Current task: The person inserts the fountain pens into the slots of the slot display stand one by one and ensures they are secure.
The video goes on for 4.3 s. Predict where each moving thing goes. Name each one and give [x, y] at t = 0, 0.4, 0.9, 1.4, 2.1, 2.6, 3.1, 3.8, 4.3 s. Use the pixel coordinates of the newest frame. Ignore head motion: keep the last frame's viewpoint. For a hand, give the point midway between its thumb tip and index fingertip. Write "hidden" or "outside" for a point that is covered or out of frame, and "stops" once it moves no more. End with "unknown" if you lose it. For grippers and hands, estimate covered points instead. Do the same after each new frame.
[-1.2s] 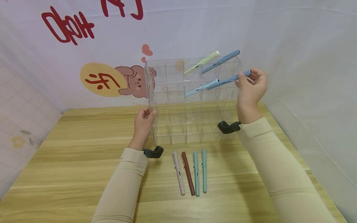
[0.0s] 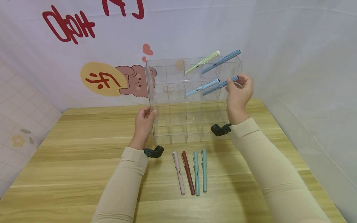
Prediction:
right hand: [233, 76] [234, 77] [237, 77] [232, 98] [214, 132] [207, 146] [204, 151] [202, 155] [202, 155]

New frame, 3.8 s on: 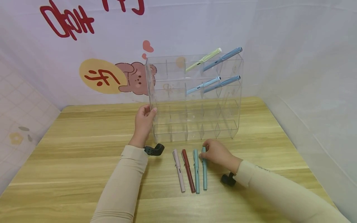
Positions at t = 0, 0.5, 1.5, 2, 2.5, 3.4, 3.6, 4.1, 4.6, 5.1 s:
teal fountain pen: [205, 168] [209, 169] [208, 155] [208, 138] [212, 117] [214, 100] [211, 101] [205, 105] [203, 107] [203, 107]
right hand: [202, 153] [203, 154] [207, 136] [214, 117] [223, 101] [230, 91] [227, 93] [219, 97] [215, 99] [216, 101]

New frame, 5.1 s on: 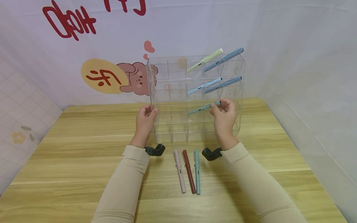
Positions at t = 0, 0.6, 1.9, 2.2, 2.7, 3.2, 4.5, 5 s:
teal fountain pen: [197, 172] [197, 172] [197, 172] [197, 172] [198, 172] [198, 171] [205, 160] [215, 142]
right hand: [217, 102] [217, 104] [199, 145] [196, 150] [194, 155] [194, 158] [204, 141] [220, 122]

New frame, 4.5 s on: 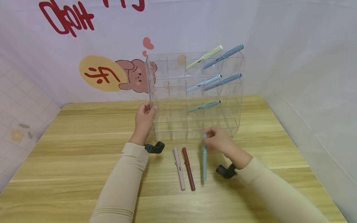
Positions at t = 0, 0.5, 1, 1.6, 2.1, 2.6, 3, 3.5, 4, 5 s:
teal fountain pen: [205, 157] [214, 139] [230, 117] [240, 98] [230, 100] [225, 103] [222, 104] stops
right hand: [203, 139] [220, 120] [241, 100] [257, 86] [248, 92] [241, 97] [237, 99] [235, 100] [239, 101] [207, 135]

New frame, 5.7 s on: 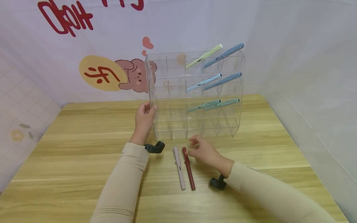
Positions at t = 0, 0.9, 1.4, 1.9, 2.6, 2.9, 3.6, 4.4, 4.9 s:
dark red fountain pen: [189, 168] [189, 168] [190, 169] [193, 167] [198, 149] [201, 141] [210, 121] [206, 122] [204, 124]
right hand: [188, 147] [182, 154] [183, 156] [185, 152] [196, 131] [203, 123] [223, 110] [219, 117] [215, 119]

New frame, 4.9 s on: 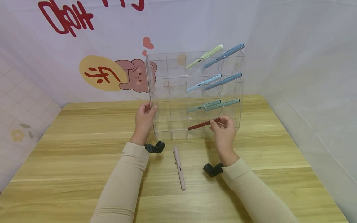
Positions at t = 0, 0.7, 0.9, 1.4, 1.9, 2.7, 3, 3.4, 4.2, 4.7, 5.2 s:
right hand: [216, 120] [215, 123] [215, 124] [216, 125] [224, 123] [190, 140] [182, 146] [176, 151] [172, 156] [175, 156] [177, 150]

